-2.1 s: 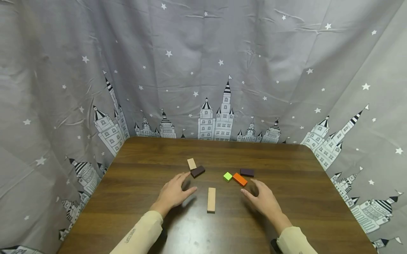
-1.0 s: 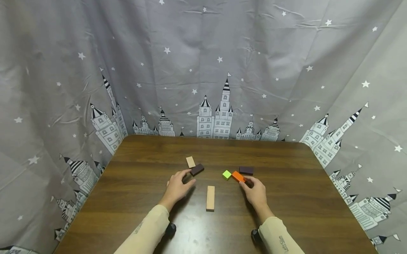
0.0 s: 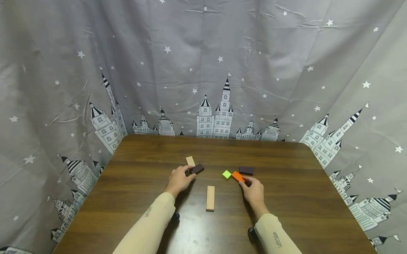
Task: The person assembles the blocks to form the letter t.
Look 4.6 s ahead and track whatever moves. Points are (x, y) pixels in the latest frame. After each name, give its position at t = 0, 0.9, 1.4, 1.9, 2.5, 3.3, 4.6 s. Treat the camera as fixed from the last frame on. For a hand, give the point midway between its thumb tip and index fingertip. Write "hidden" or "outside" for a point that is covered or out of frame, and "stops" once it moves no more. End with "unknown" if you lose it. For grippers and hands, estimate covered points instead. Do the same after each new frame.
dark brown block: (197, 169) (197, 170) (199, 175) (203, 181) stops
left hand: (187, 170) (187, 172) (189, 175) (192, 181) (193, 182) (202, 183) (203, 185)

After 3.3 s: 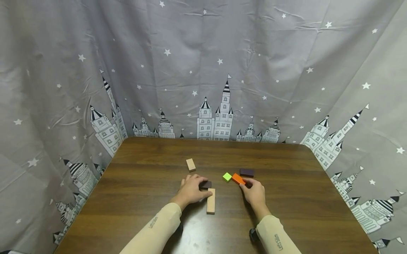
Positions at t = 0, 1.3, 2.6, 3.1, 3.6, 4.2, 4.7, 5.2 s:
right hand: (234, 181) (234, 182) (240, 175) (241, 173) (240, 172) (241, 172) (241, 175) (242, 175)

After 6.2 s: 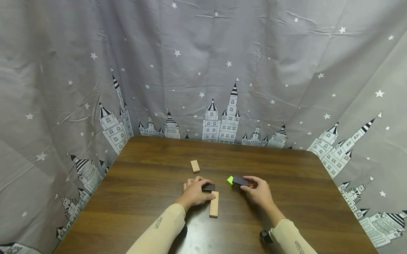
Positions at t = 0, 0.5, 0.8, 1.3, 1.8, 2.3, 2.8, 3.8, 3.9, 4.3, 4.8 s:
dark purple block: (240, 181) (229, 188) (226, 189) (223, 188) stops
right hand: (234, 182) (224, 188) (221, 189) (217, 190) (215, 191) (212, 192) stops

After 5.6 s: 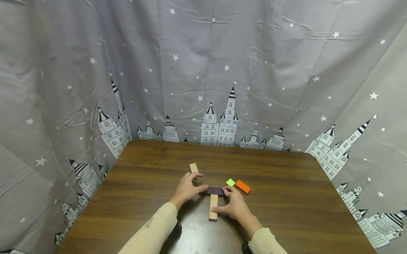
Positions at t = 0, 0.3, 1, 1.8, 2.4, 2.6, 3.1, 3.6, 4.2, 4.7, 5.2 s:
short light wooden block: (193, 169) (193, 169) (193, 169) (194, 168) (195, 169) (194, 169) (194, 169) (195, 170) (203, 174) (211, 178) (213, 179)
left hand: (198, 181) (192, 175) (185, 170) (187, 167) (187, 168) (187, 168) (187, 168) (188, 170) (196, 173) (204, 178) (206, 178)

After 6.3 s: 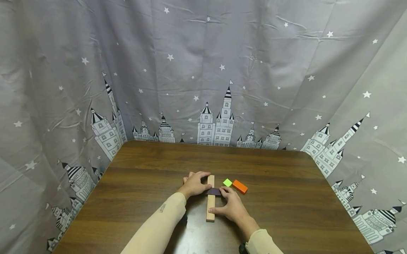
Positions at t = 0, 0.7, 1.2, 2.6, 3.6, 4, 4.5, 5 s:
left hand: (204, 179) (204, 180) (204, 180) (203, 187) stops

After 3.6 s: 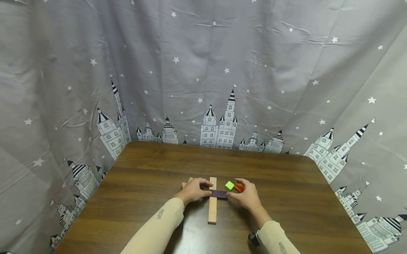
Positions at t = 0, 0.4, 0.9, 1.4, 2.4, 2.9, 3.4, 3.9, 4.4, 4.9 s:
lime green square block: (230, 186) (230, 186) (230, 186) (230, 185) (232, 185) (229, 188) (224, 201) (218, 214) (213, 226) (213, 230)
right hand: (224, 186) (223, 186) (222, 185) (222, 187) (224, 186) (221, 190) (216, 203) (212, 217) (206, 229) (205, 232)

